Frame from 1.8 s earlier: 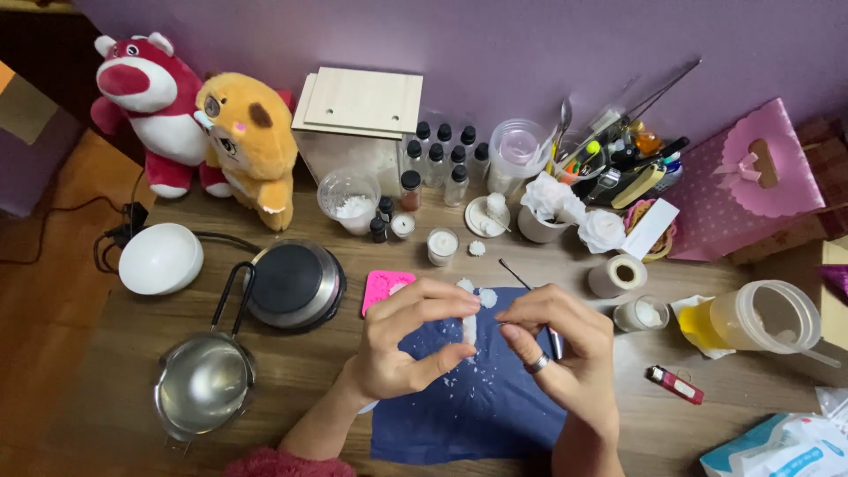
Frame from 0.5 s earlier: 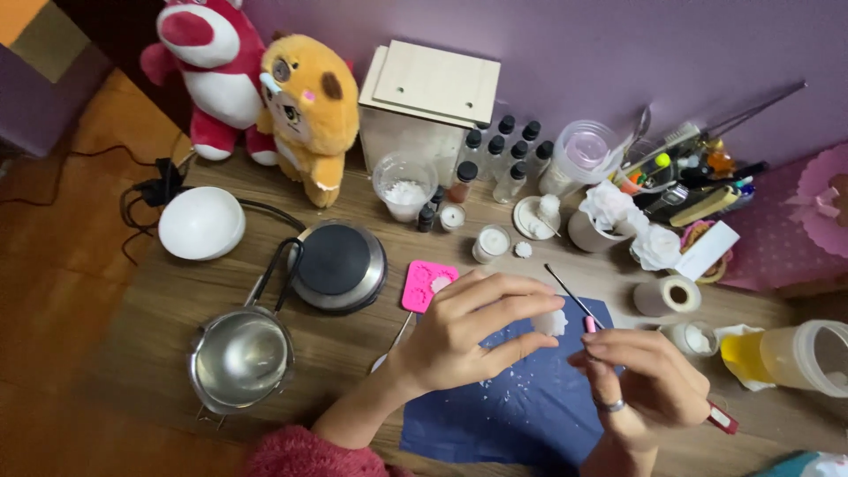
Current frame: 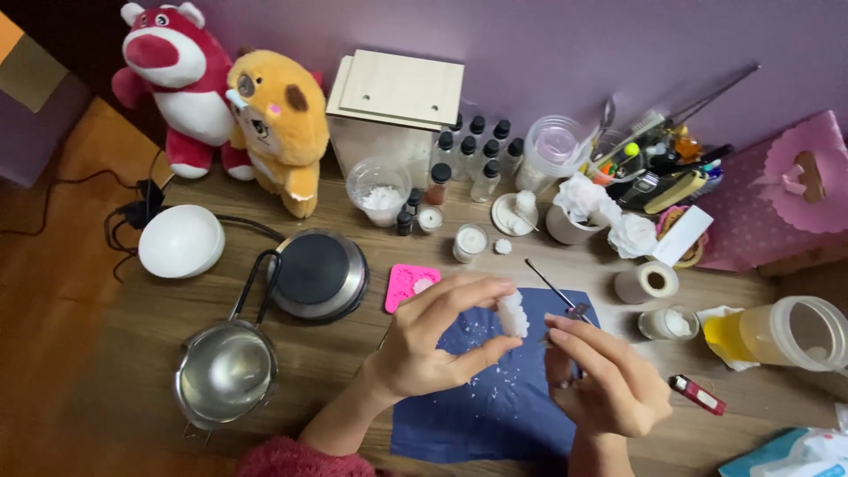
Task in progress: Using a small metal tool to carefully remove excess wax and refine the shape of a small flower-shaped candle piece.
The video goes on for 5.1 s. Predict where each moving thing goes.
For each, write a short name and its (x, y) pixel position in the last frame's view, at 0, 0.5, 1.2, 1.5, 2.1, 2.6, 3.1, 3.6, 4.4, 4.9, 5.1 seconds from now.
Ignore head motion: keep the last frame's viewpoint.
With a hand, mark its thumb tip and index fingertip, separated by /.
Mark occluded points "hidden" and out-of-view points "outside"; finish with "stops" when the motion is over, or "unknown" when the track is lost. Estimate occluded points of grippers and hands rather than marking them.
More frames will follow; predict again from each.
white wax flower: (511, 315) (526, 336) (535, 340) (537, 342) (537, 328) (535, 333) (537, 338) (537, 338) (536, 330) stops
small metal blade: (571, 322) (575, 338) (572, 331) (565, 338) (556, 328) (555, 341) (555, 346) (559, 349) (550, 341) stops
left hand: (519, 337)/(506, 289) (528, 352)/(525, 319) (530, 352)/(540, 324) (537, 367)/(541, 326) (534, 347)/(546, 314) (531, 337)/(540, 321) (534, 341)/(542, 325) (532, 342)/(542, 325) (530, 326)/(543, 321) stops
right hand: (558, 339)/(553, 332) (572, 349)/(557, 352) (569, 341)/(557, 343) (564, 349)/(555, 344) (555, 331)/(558, 328) (563, 343)/(563, 340) (566, 348)/(561, 343) (572, 347)/(568, 347) (583, 318)/(557, 343) (595, 322)/(559, 344) (595, 323)/(559, 343)

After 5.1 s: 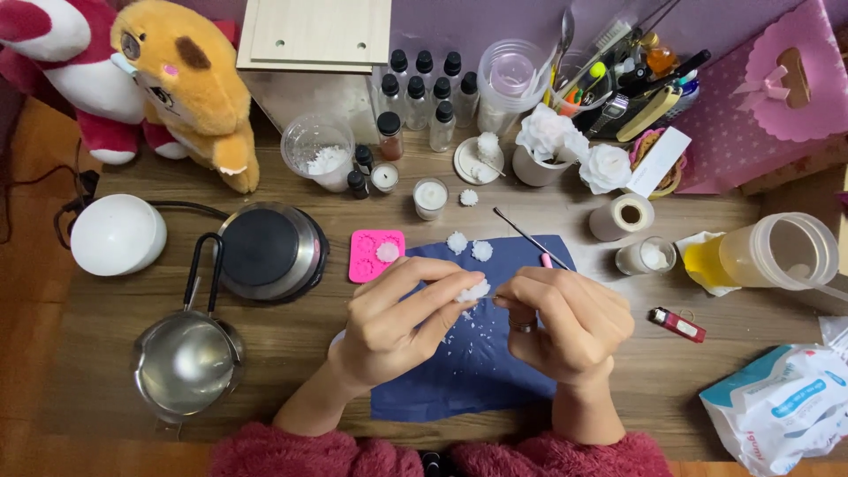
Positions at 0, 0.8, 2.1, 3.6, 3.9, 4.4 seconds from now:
right hand: (545, 277)/(505, 304) (531, 261)/(503, 293) (527, 267)/(494, 298) (511, 299)/(494, 299) stops

